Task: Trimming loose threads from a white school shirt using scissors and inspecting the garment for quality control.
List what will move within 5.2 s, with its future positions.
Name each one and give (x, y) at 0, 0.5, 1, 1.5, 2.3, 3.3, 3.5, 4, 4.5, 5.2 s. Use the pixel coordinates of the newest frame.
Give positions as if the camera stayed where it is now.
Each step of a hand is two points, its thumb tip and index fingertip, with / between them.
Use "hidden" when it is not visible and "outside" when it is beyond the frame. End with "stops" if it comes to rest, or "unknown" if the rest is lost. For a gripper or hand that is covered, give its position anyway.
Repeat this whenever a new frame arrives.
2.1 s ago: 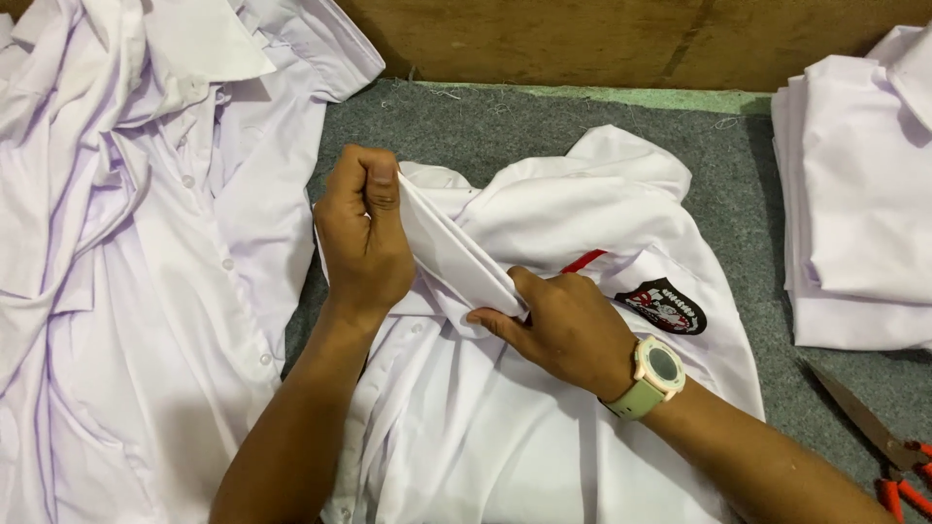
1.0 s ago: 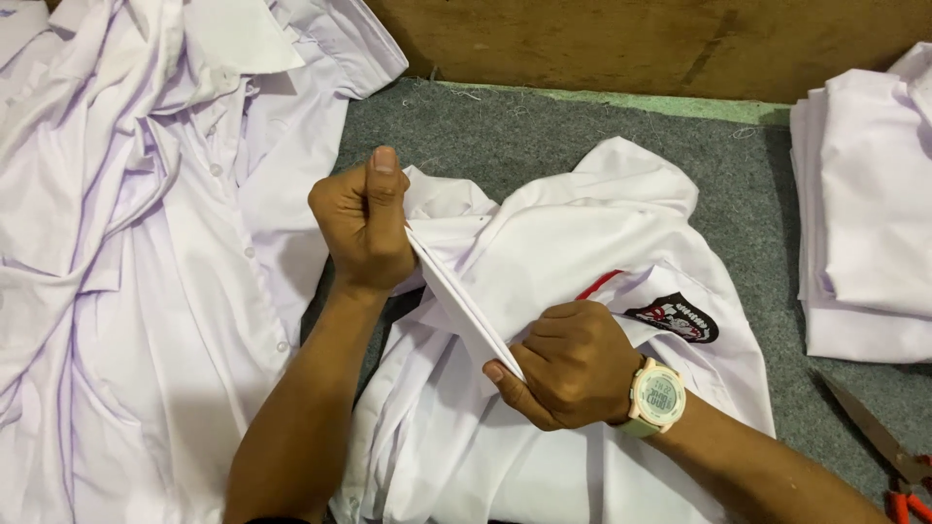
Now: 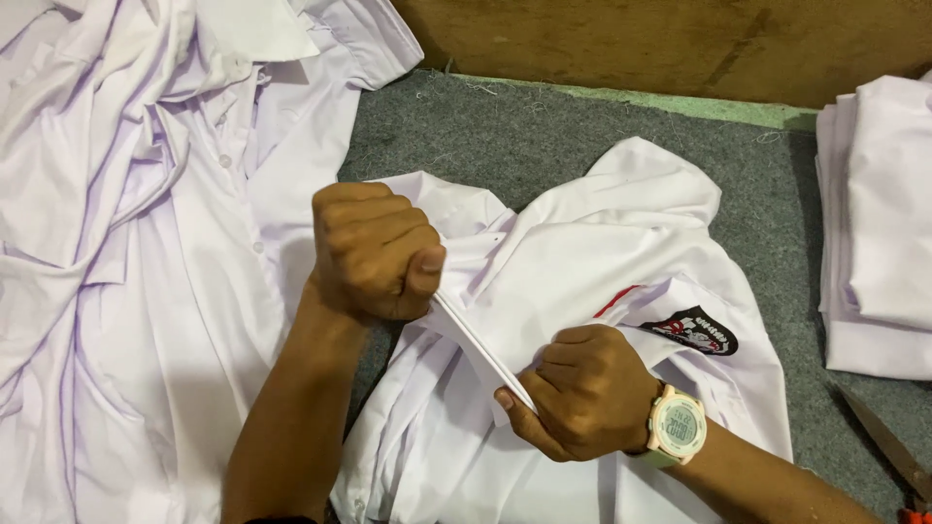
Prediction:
left hand: (429, 243)/(402, 269) (430, 181)/(447, 249) (407, 163)/(436, 236) (390, 146)/(436, 216) (388, 141)/(408, 210) (385, 148)/(425, 219) (373, 153)/(427, 210) (410, 181)/(430, 244) (433, 199)/(461, 215) (473, 232)/(494, 214)
right hand: (499, 394)/(556, 403) (519, 367)/(571, 386) (504, 366)/(562, 386) (497, 353)/(530, 365) (505, 355)/(539, 372) (510, 354)/(546, 373) (511, 353)/(544, 370) (506, 354)/(539, 365) (510, 347)/(543, 359) (521, 328)/(551, 354)

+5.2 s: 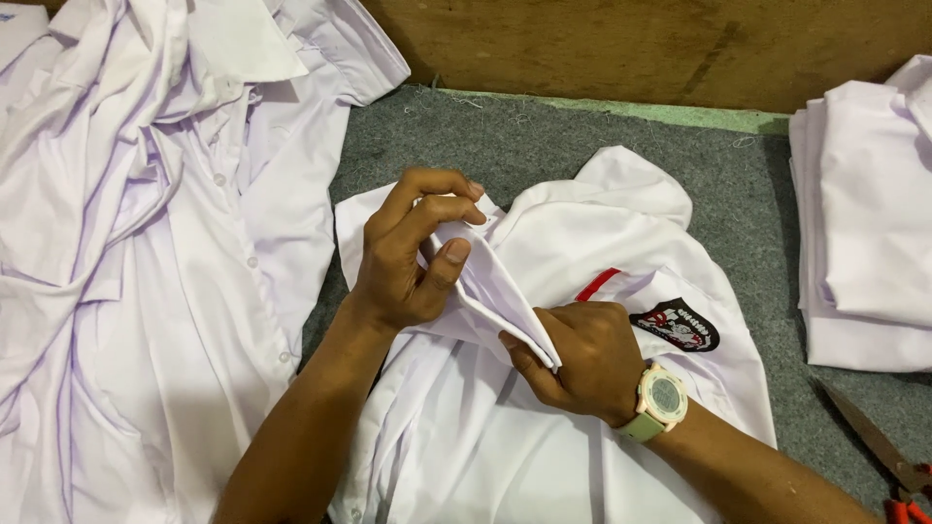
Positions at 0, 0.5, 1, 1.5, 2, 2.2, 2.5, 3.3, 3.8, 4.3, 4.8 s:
white school shirt with badge and flag patch: (553, 352) (551, 348) (548, 367) (549, 367) (548, 365) (547, 363) (544, 361) (544, 362) (533, 366) stops
left hand: (460, 240)/(481, 222) (407, 188)/(437, 162) (446, 196)/(444, 207) (511, 233)/(495, 223) (514, 236)/(502, 233) (500, 214)/(488, 222) (483, 201)/(489, 227) (538, 264)/(518, 281) (419, 175)/(443, 242) (518, 271)/(507, 284) (512, 267)/(492, 276)
right hand: (511, 332)/(542, 356) (524, 323)/(544, 344) (521, 310)/(526, 308) (526, 291)/(532, 299) (542, 282)/(547, 310) (534, 280)/(548, 306) (530, 285)/(541, 313) (541, 294)/(544, 324) (528, 319)/(536, 350) (530, 312)/(528, 327) (532, 303)/(533, 318)

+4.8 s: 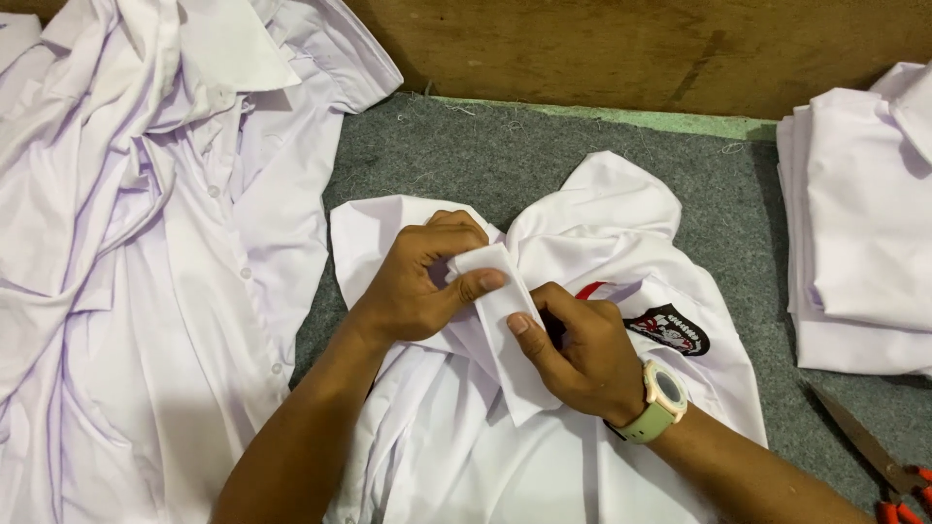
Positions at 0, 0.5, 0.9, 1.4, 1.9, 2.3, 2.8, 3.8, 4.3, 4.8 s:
left hand: (504, 275)/(485, 284) (483, 248)/(465, 192) (500, 237)/(472, 240) (522, 283)/(481, 219) (501, 276)/(489, 219) (480, 277)/(493, 215) (502, 275)/(506, 203) (484, 275)/(505, 262) (490, 313)/(507, 305) (503, 322)/(511, 315)
right hand: (525, 311)/(526, 325) (508, 317)/(520, 338) (540, 297)/(500, 258) (523, 312)/(518, 245) (546, 297)/(527, 241) (555, 303)/(530, 244) (534, 290)/(530, 246) (555, 273)/(528, 257) (529, 309)/(521, 305) (526, 318)/(518, 313)

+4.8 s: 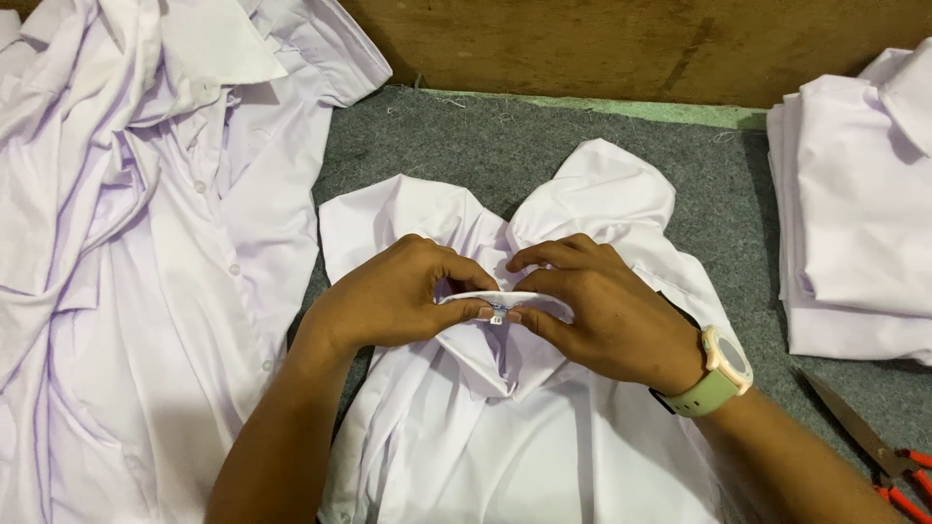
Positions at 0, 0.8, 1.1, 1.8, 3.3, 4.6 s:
left hand: (493, 314)/(501, 307) (466, 266)/(488, 256) (504, 275)/(503, 229) (513, 288)/(505, 275) (501, 258)/(500, 287) (503, 259)/(509, 285)
right hand: (516, 309)/(508, 305) (559, 266)/(537, 238) (577, 245)/(554, 221) (577, 238)/(569, 213) (527, 312)/(528, 310) (544, 322)/(549, 314)

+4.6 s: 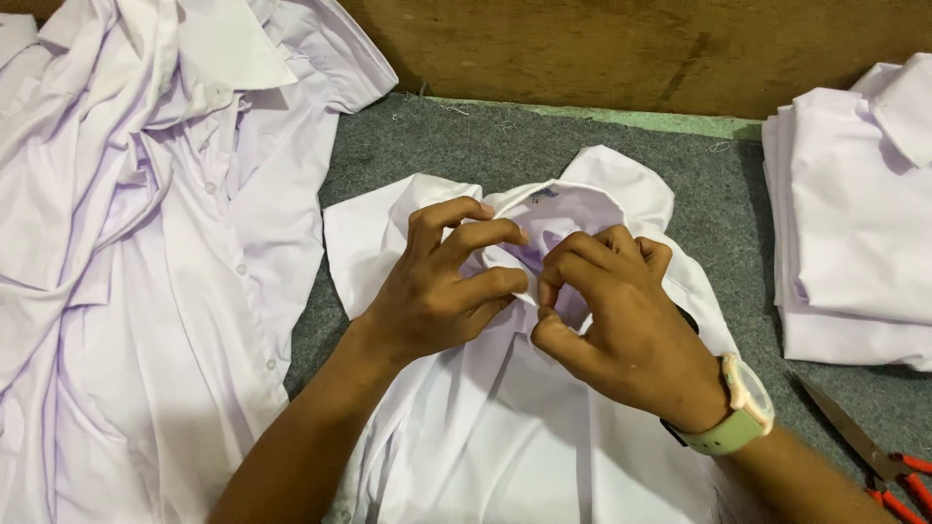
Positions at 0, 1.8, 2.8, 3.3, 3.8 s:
white school shirt with badge and flag patch: (530, 367) (586, 330) (576, 333) (571, 337) (562, 329)
left hand: (507, 261)/(512, 285) (359, 129)/(330, 101) outside outside/(186, 519) (110, 504)/(151, 494)
right hand: (546, 323)/(550, 315) (914, 122)/(923, 106) (817, 494)/(835, 470) unknown

